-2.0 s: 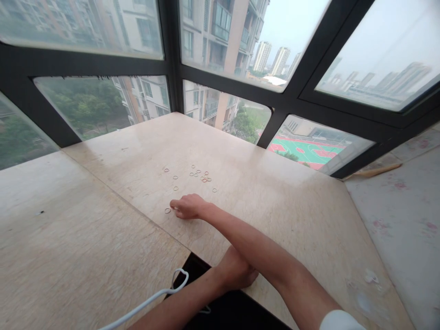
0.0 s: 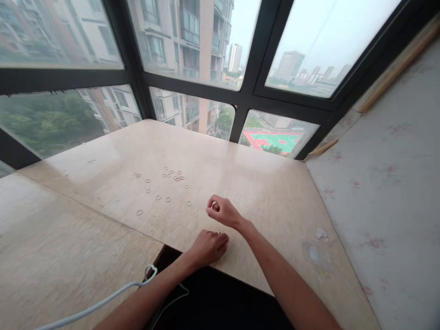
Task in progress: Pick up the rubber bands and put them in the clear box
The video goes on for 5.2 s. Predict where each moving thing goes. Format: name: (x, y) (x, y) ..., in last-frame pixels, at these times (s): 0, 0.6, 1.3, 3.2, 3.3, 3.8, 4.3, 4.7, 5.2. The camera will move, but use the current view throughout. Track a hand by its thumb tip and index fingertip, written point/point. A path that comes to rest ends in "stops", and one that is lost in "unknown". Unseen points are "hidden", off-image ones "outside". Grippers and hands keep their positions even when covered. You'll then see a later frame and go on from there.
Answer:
thin rubber band: (214, 206) (330, 249) hidden hidden hidden hidden hidden hidden hidden
dark brown rubber band: (140, 213) (140, 213) (140, 213) (172, 202) (187, 200) (276, 218) (311, 239) hidden hidden
left hand: (224, 242)/(221, 245) (227, 239)/(225, 238) (224, 230)/(222, 230) (171, 205)/(169, 206) (186, 204)/(184, 204) (276, 219)/(273, 220) (309, 240)/(308, 242) (298, 233)/(296, 233) (258, 235)/(243, 242)
right hand: (209, 210)/(210, 209) (326, 245)/(325, 249) (299, 268)/(293, 265) (299, 273)/(291, 269) (301, 272)/(292, 269) (305, 267)/(296, 271) (306, 265)/(299, 271) (308, 265)/(301, 272) (307, 268)/(297, 272)

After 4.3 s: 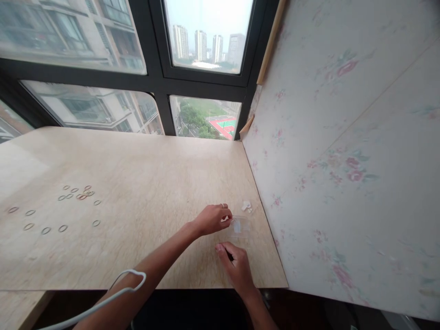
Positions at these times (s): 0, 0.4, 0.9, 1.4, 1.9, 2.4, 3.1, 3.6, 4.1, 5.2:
yellow rubber band: (89, 193) (89, 193) (89, 193) (89, 193) (89, 193) (89, 193) (95, 197) (91, 199) (127, 199) (248, 223)
left hand: (229, 220)/(229, 222) (219, 216)/(219, 217) (174, 235)/(157, 249) (131, 252)/(121, 268) (138, 265)/(130, 274) (142, 261)/(134, 269) (145, 262)/(137, 271) (144, 261)/(135, 270) (140, 257)/(132, 268) (142, 243)/(135, 254)
right hand: (219, 247)/(217, 254) (220, 247)/(218, 255) (221, 250)/(218, 255) (147, 232)/(153, 253) (81, 209)/(96, 218) (87, 202)/(79, 197) (91, 200)/(95, 200) (86, 201)/(88, 202) (118, 197)/(125, 197) (249, 225)/(250, 224)

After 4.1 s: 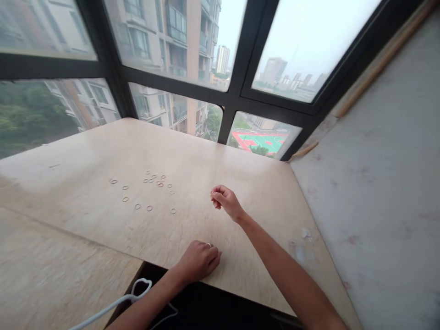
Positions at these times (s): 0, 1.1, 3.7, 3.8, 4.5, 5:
yellow rubber band: (212, 196) (321, 251) hidden hidden hidden hidden
yellow rubber band: (125, 199) (125, 199) (186, 187) (203, 190) (304, 233) (311, 240)
left hand: (220, 253)/(211, 261) (218, 240)/(207, 248) (186, 189)/(181, 186) (204, 191)/(200, 188) (304, 234)/(302, 232) (309, 240)/(312, 237)
right hand: (214, 193)/(213, 194) (328, 255)/(322, 253) unknown

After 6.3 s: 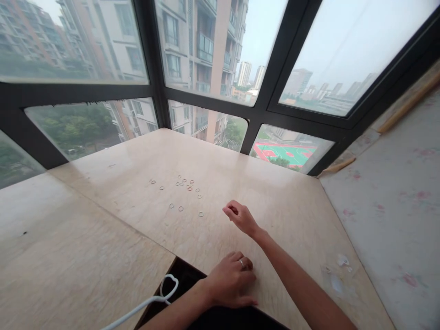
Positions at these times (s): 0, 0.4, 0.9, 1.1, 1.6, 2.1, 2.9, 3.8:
yellow rubber band: (190, 187) (190, 187) (186, 189) (185, 190) (209, 206) (290, 245) (357, 277) hidden
right hand: (225, 209)/(228, 214) (193, 190)/(193, 186) (186, 189)/(188, 187) (185, 192)/(186, 190) (209, 196)/(210, 198) (295, 234)/(295, 237) (358, 275)/(361, 281) (350, 306)/(338, 326)

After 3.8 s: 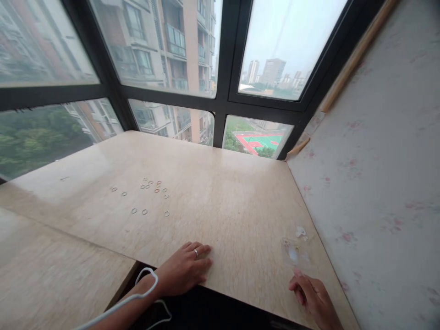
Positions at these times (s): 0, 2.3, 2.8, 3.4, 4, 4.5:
yellow rubber band: (158, 186) (184, 182) (266, 214) (302, 243) stops
left hand: (204, 277)/(212, 264) (182, 184)/(180, 186) (263, 216)/(259, 217) (295, 244)/(295, 244) (300, 246)/(299, 245) (298, 236)/(298, 237)

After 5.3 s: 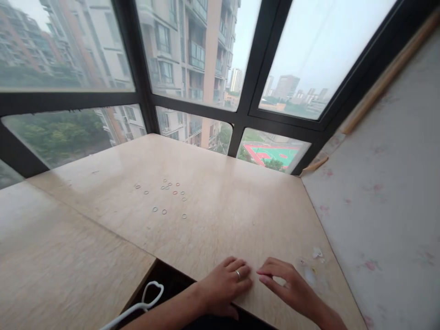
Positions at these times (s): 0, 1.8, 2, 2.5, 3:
yellow rubber band: (165, 180) (174, 181) (182, 182) (265, 223) (332, 270)
left hand: (242, 316)/(254, 282) (238, 287)/(240, 281) (235, 288)/(242, 281) (225, 300)/(245, 280) (223, 292)/(245, 277)
right hand: (262, 277)/(258, 277) (174, 182)/(175, 182) (183, 185)/(184, 186) (265, 217)/(267, 222) (332, 269)/(339, 286)

